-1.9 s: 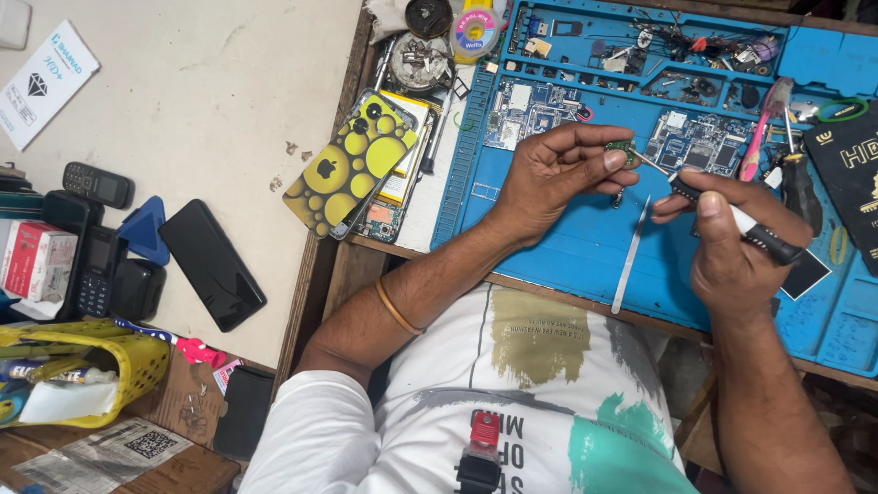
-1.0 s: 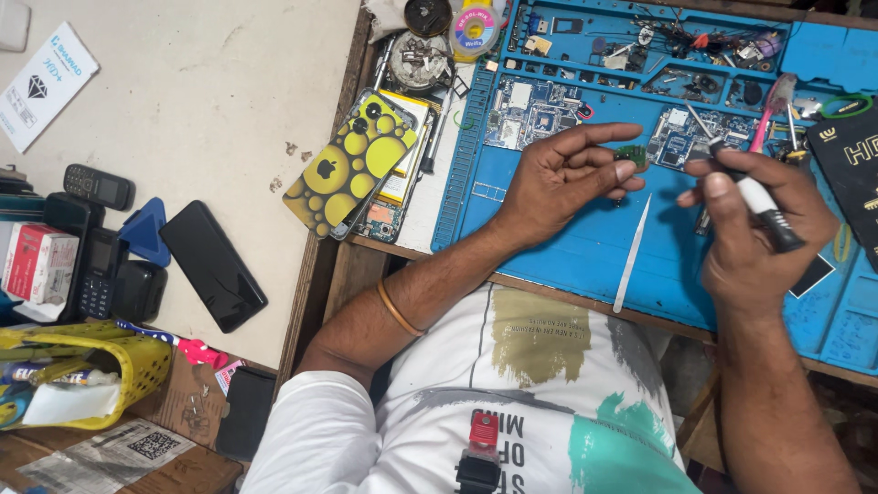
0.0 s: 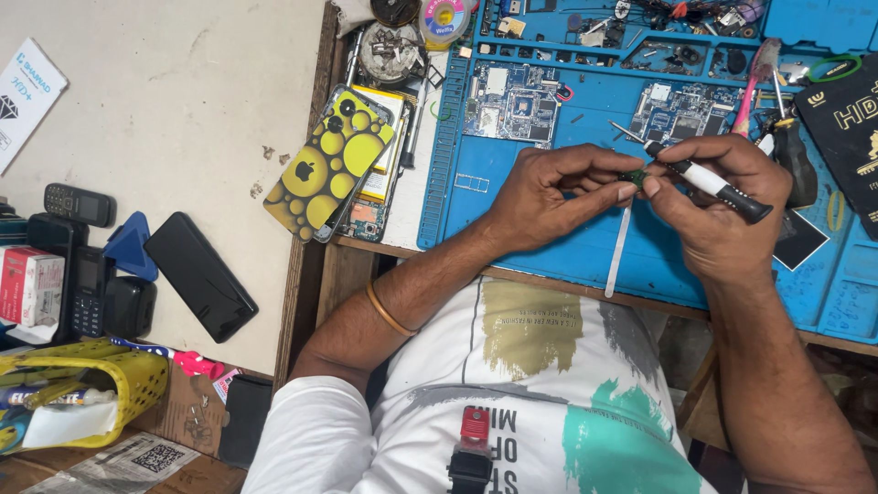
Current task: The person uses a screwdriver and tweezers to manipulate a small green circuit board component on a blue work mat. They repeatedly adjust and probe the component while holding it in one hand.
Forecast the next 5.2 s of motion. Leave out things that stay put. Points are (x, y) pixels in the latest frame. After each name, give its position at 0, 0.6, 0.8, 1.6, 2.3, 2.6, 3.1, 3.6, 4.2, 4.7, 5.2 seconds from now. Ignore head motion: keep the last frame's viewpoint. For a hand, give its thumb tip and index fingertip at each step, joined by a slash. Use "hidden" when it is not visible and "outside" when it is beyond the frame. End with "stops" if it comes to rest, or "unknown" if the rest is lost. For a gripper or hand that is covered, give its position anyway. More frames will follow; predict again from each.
left hand: (623, 196)/(638, 166) (621, 197)/(636, 167) (620, 196)/(636, 168) (622, 198)/(636, 169) (614, 184)/(634, 151) (618, 185)/(637, 149) (618, 185)/(632, 157) (621, 191)/(637, 162) (617, 187)/(631, 161) (612, 174)/(625, 151) (619, 190)/(616, 184)

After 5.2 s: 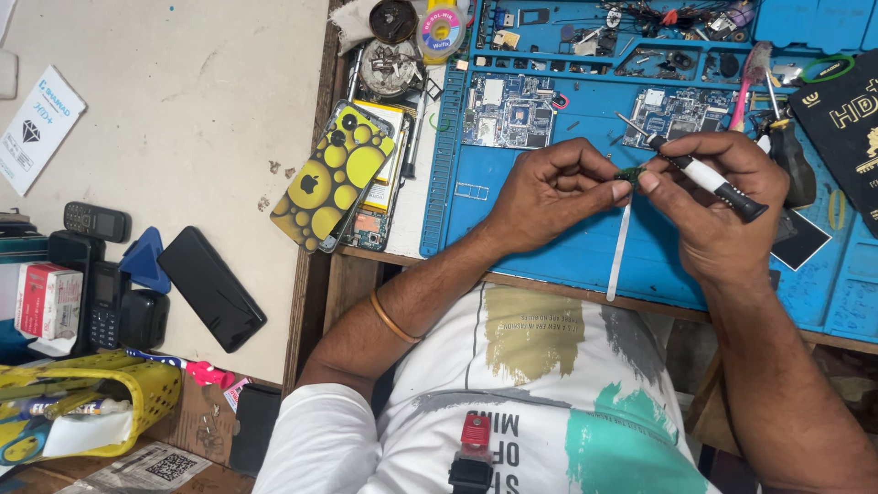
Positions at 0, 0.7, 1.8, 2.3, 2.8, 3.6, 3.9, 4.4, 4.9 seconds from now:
small green circuit board: (630, 177) (628, 182) (627, 174) (614, 155) (588, 128) (587, 127) (591, 132) (622, 169) (624, 169)
black and white precision screwdriver: (690, 165) (692, 168) (687, 165) (695, 175) (688, 173) (702, 139) stops
silver metal tweezers: (620, 246) (620, 246) (620, 246) (620, 246) (620, 246) (628, 258) (665, 238) (750, 194) (731, 211)
left hand: (616, 192)/(613, 186) (624, 202)/(622, 188) (612, 182)/(613, 182) (602, 155)/(619, 144) (581, 135)/(588, 114) (572, 130)/(591, 108) (579, 143)/(598, 113) (614, 180)/(635, 151) (614, 179)/(635, 153)
right hand: (648, 176)/(670, 156) (647, 180)/(672, 161) (647, 180)/(667, 157) (670, 165)/(666, 163) (682, 171)/(670, 150) (659, 248)/(648, 241) (662, 213)/(671, 198) (699, 177)/(713, 176) (682, 188)/(707, 183)

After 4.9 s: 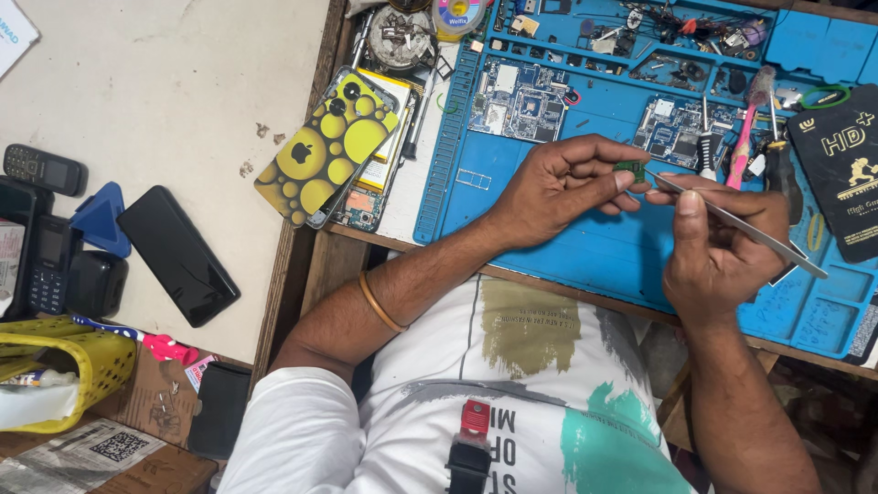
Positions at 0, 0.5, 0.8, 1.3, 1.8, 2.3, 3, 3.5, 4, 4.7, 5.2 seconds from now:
silver metal tweezers: (735, 222) (742, 214) (742, 217) (736, 224) (747, 218) (757, 196) (753, 214) (742, 221) (723, 231) (729, 223) (742, 212)
right hand: (689, 195)/(713, 192) (691, 192)/(708, 192) (697, 193)/(715, 188) (689, 196)/(712, 194) (693, 192)/(715, 192) (702, 187)/(712, 187) (705, 191)/(719, 192) (693, 196)/(713, 191) (676, 204)/(698, 203) (678, 198)/(696, 194) (688, 192)/(701, 194)

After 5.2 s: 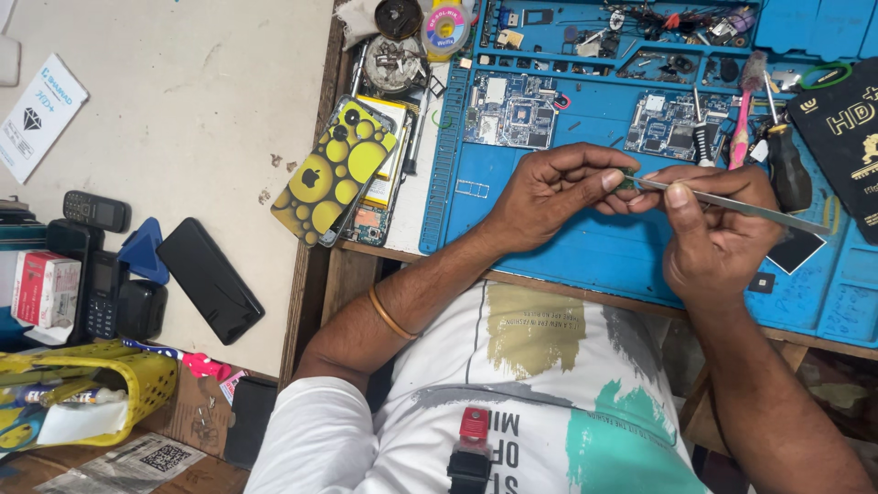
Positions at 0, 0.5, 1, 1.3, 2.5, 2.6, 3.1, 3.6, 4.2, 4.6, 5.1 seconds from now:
silver metal tweezers: (730, 204) (737, 196) (733, 198) (732, 194) (729, 200) (729, 200) (711, 215) (714, 213) (721, 210) (712, 218) (712, 218)
left hand: (608, 182)/(632, 163) (606, 169)/(631, 149) (606, 172)/(632, 147) (602, 164)/(634, 146) (607, 174)/(623, 153) (604, 173)/(620, 153) (602, 175)/(614, 164) (604, 178)/(616, 163) (604, 169)/(624, 151) stops
right hand: (677, 188)/(691, 189) (695, 179)/(703, 180) (684, 177)/(698, 176) (683, 175)/(698, 173) (678, 179)/(694, 176) (680, 179)/(697, 176) (661, 189)/(684, 189) (660, 187)/(681, 192) (672, 187)/(697, 182) (666, 187)/(690, 188) (666, 189)/(688, 190)

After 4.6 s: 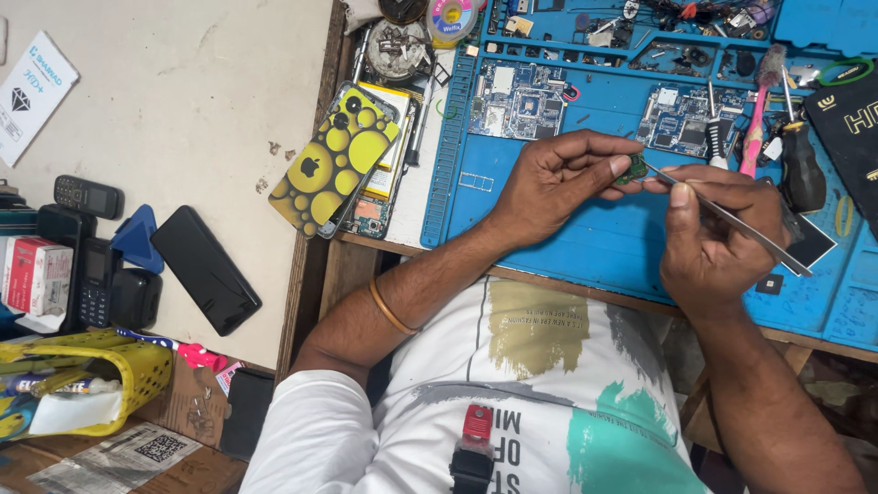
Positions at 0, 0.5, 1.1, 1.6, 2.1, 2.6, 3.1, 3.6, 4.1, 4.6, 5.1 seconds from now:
silver metal tweezers: (727, 217) (728, 217) (749, 195) (748, 202) (745, 205) (742, 203) (742, 205) (750, 205) (738, 205) (772, 196) (727, 221)
left hand: (615, 167)/(636, 148) (618, 170)/(637, 150) (618, 171)/(636, 156) (617, 166)/(637, 147) (616, 170)/(636, 146) (618, 172)/(637, 151) (620, 176)/(638, 156) (621, 174)/(640, 153) (621, 174)/(638, 152) (618, 168)/(638, 139) (623, 179)/(629, 128)
right hand: (680, 184)/(705, 185) (680, 186)/(703, 188) (696, 175)/(713, 174) (697, 177)/(714, 176) (692, 179)/(713, 177) (687, 177)/(707, 175) (686, 182)/(709, 177) (699, 180)/(717, 177) (683, 183)/(705, 179) (719, 169)/(733, 163) (654, 186)/(671, 163)

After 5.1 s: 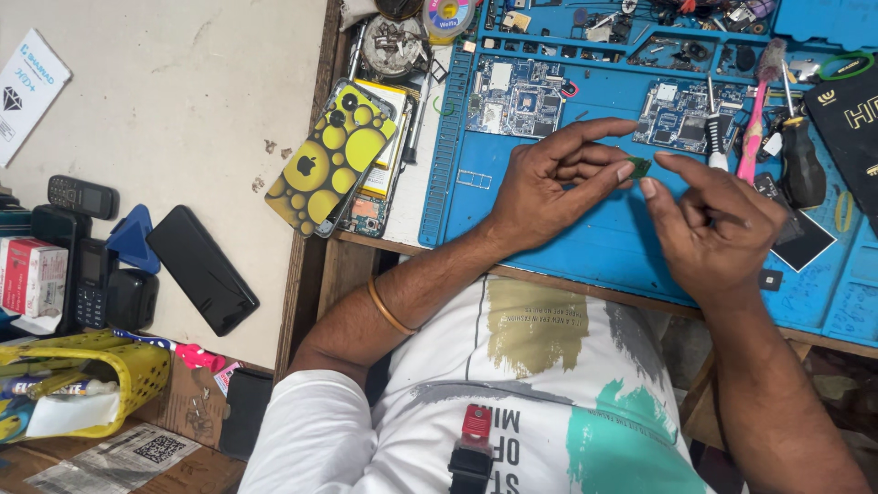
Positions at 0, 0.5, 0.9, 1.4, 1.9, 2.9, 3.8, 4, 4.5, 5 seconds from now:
silver metal tweezers: (724, 217) (680, 253) (674, 249) (646, 241) (756, 198) (743, 189) (772, 197) (770, 196) (746, 193) (724, 192)
left hand: (620, 176)/(626, 124) (624, 188)/(636, 143) (626, 192)/(639, 148) (620, 178)/(624, 125) (611, 164)/(618, 118) (619, 179)/(629, 162) (612, 159)/(622, 138) (612, 162)/(622, 142) (616, 157)/(620, 139) (628, 167)/(639, 147)
right hand: (651, 182)/(668, 158) (647, 188)/(652, 171) (645, 184)/(662, 179) (630, 195)/(647, 195) (715, 176)/(711, 197) (654, 183)/(658, 173) (748, 165)/(687, 166) (756, 168)/(687, 176) (703, 174)/(656, 179) (646, 194)/(670, 144)

